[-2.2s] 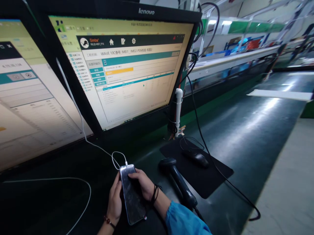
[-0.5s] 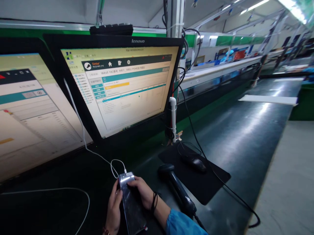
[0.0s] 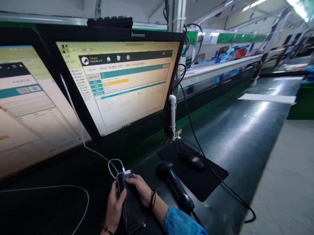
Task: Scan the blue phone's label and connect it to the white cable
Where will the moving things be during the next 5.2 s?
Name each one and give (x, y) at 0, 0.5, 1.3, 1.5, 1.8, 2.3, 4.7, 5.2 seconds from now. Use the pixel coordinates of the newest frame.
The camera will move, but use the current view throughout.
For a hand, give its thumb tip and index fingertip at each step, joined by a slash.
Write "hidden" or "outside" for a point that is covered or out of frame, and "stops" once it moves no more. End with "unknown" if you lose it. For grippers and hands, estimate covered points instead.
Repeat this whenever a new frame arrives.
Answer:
left hand: (125, 186)/(121, 178) (123, 185)/(123, 180) (126, 188)/(123, 180) (125, 190)/(122, 181) (121, 189)/(120, 180) (120, 193)/(120, 181) (130, 194)/(128, 180) (130, 195)/(127, 180)
right hand: (125, 179)/(122, 178) (123, 179)/(122, 178) (126, 172)/(124, 180) (126, 171)/(124, 182) (127, 171)/(122, 181) (132, 170)/(123, 180) (126, 168)/(126, 180) (125, 177)/(125, 175)

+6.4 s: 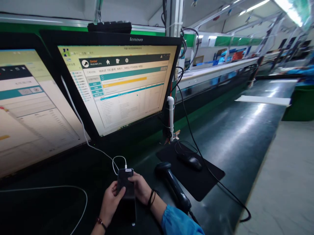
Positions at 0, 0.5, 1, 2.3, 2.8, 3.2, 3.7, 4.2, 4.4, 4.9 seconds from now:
blue smartphone: (127, 198) (128, 198) (125, 196) (130, 201) (130, 206) (133, 209) (132, 208) stops
left hand: (125, 185)/(123, 183) (131, 201)/(124, 183) (126, 210)/(125, 179) (127, 185)/(123, 182) (118, 179)/(119, 195) (117, 181)/(119, 199) (119, 182)/(121, 199) (120, 182)/(123, 186) (119, 184)/(121, 184) (119, 184)/(121, 184)
right hand: (128, 180)/(124, 175) (121, 186)/(125, 174) (135, 161)/(126, 172) (123, 177)/(125, 177) (122, 176)/(126, 181) (120, 183)/(126, 184) (123, 180)/(126, 184) (123, 182)/(126, 184) (123, 186)/(124, 185) (123, 187)/(124, 186)

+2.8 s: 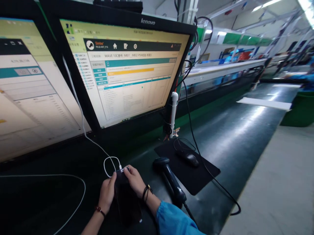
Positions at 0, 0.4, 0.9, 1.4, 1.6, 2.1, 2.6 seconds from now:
left hand: (117, 171)/(117, 185) (116, 172)/(117, 189) (119, 174)/(119, 189) (119, 173)/(121, 178) stops
right hand: (121, 168)/(124, 173) (119, 174)/(125, 176) (121, 172)/(124, 176) (122, 174)/(124, 176) (121, 178)/(123, 177) stops

